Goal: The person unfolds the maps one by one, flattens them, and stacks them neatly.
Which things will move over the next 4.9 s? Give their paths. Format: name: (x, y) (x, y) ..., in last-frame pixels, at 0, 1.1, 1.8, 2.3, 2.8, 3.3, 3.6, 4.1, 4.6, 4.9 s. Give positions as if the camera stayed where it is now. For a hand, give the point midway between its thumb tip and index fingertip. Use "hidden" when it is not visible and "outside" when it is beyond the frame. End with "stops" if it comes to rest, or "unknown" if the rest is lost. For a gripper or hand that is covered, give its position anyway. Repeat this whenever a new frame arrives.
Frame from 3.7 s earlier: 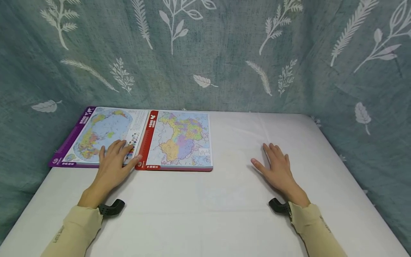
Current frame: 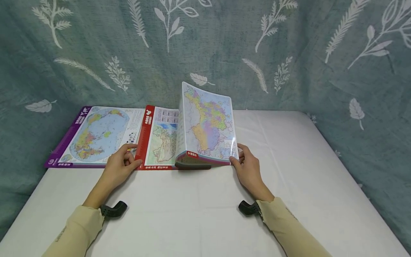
red-bordered folding China map: (191, 133) (200, 132) (209, 133) (214, 132) (220, 133) (224, 133) (228, 134) (234, 137) stops
right hand: (237, 150) (255, 148) (268, 149) (281, 149) (294, 149) (306, 150) (315, 152) (326, 153) stops

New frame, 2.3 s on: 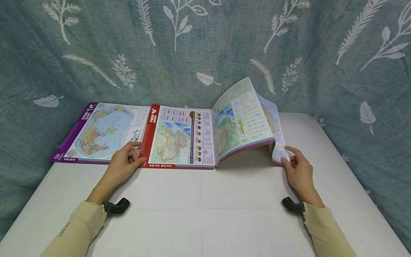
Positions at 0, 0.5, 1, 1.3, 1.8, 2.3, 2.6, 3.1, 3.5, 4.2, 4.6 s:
red-bordered folding China map: (220, 132) (226, 133) (230, 134) (233, 135) (239, 138) stops
right hand: (287, 152) (300, 152) (313, 154) (322, 155) (333, 157) (335, 159) (334, 160) (317, 150) (293, 147) (266, 147) (245, 146)

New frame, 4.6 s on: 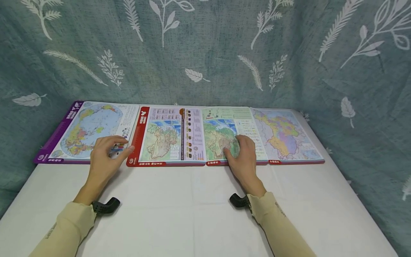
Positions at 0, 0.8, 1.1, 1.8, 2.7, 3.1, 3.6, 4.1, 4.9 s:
purple-bordered folding world map: (89, 131) (89, 131) (89, 131) (89, 131) (89, 131) (92, 133) (92, 132) (90, 132) (102, 133)
left hand: (138, 145) (131, 143) (124, 140) (86, 138) (57, 148) (62, 149) (61, 148) (57, 146) (66, 149)
right hand: (234, 142) (208, 142) (202, 143) (181, 145) (148, 151) (133, 154) (129, 155) (128, 153) (139, 150)

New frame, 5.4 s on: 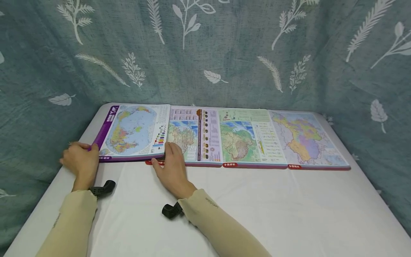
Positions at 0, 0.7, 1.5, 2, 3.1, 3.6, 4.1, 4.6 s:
purple-bordered folding world map: (134, 131) (146, 133) (163, 133) (176, 133) (186, 135) stops
left hand: (99, 146) (113, 146) (133, 146) (147, 150) (159, 152) stops
right hand: (167, 149) (180, 151) (196, 152) (208, 153) (221, 155) stops

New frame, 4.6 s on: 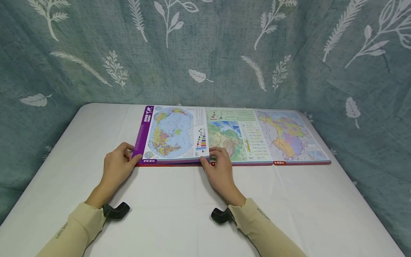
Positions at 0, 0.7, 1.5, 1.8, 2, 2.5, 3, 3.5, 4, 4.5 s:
purple-bordered folding world map: (173, 133) (175, 130) (184, 127) (189, 127) (193, 126) (199, 126) (209, 125) (217, 126) (224, 127) (227, 127)
right hand: (208, 156) (213, 153) (231, 144) (238, 144) (241, 144) (253, 144) (266, 145) (278, 146) (292, 148) (305, 150)

